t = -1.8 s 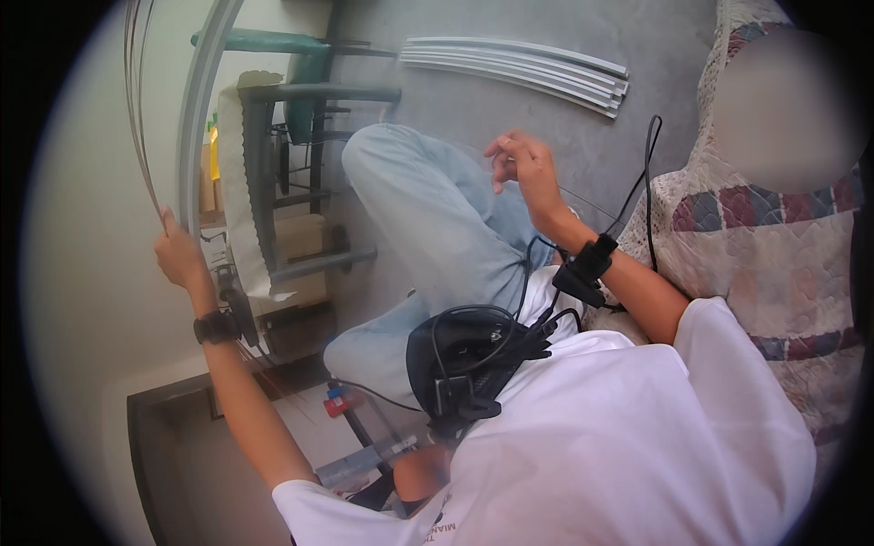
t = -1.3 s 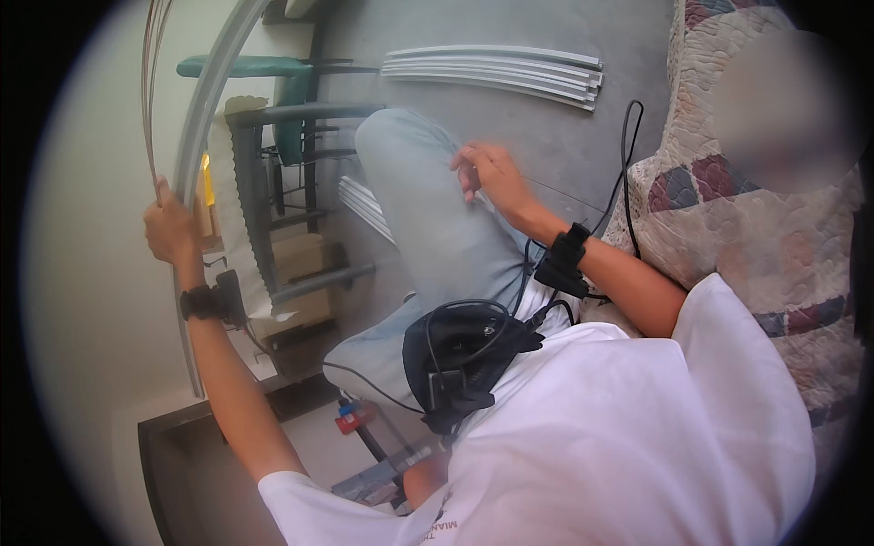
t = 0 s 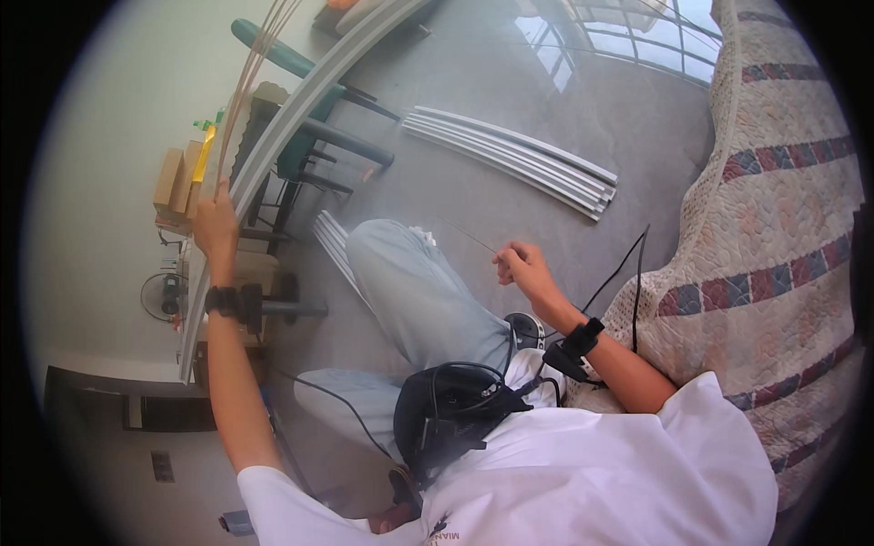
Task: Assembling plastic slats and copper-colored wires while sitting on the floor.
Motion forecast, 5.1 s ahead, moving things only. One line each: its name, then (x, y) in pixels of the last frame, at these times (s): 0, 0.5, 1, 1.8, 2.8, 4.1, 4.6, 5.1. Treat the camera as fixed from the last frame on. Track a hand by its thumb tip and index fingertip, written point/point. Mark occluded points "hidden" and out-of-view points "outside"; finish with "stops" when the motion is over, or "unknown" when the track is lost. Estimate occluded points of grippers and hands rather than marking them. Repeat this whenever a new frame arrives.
bundle of copper wires: (221, 167) (261, 299) (305, 360) (302, 378) (296, 367) (297, 358) (296, 355) (295, 349)
long white plastic slats: (273, 139) (299, 267) (342, 331) (326, 339) (319, 340) (302, 326) (299, 318) (329, 310)
pair of thin copper wires: (497, 251) (536, 272) (539, 265) (276, 175) (313, 160) (305, 179) (301, 165) (330, 139)
left hand: (225, 181)/(225, 207) (261, 308)/(270, 328) (301, 370)/(310, 390) (305, 385)/(316, 399) (298, 365)/(308, 383) (296, 361)/(307, 376) stops
right hand: (509, 254)/(501, 265) (527, 260)/(523, 268) (535, 255)/(534, 265) (271, 163)/(268, 184) (309, 144)/(300, 152) (298, 173)/(302, 193) (293, 163)/(291, 182) (329, 129)/(319, 143)

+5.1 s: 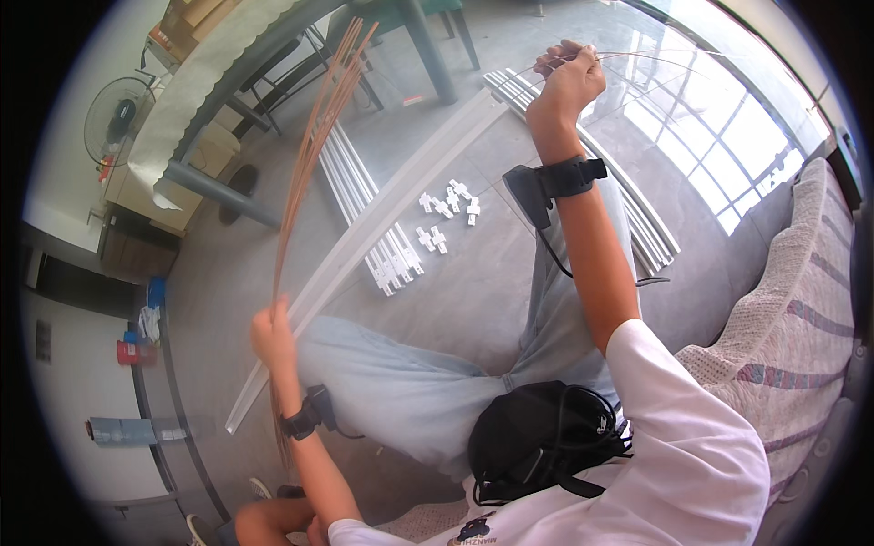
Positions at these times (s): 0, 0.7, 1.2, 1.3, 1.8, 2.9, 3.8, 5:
bundle of copper wires: (279, 277) (276, 279) (274, 279) (273, 281) (269, 291) (277, 288) (263, 313) (238, 343)
long white plastic slats: (358, 239) (352, 233) (347, 241) (344, 241) (349, 246) (353, 258) (325, 273) (312, 270)
pair of thin copper wires: (584, 55) (567, 55) (512, 61) (502, 65) (573, 45) (561, 53) (485, 44) outside
left hand: (282, 293)/(278, 320) (279, 293)/(279, 317) (279, 291)/(279, 314) (277, 292)/(277, 315) (276, 303)/(276, 326) (276, 300)/(280, 324) (264, 325)/(273, 339) (250, 347)/(265, 362)
right hand: (595, 47)/(565, 44) (573, 45)/(549, 56) (515, 54)/(488, 75) (503, 59)/(476, 79) (573, 36)/(550, 31) (568, 38)/(549, 49) (502, 23)/(479, 37) outside

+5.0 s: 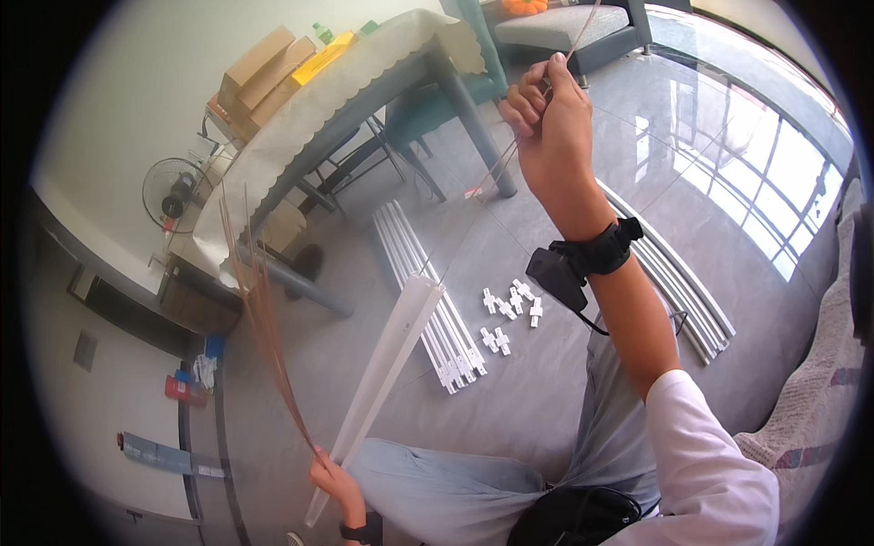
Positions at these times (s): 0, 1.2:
pair of thin copper wires: (546, 90) (519, 132)
right hand: (563, 51)/(541, 75) (522, 111)/(501, 140)

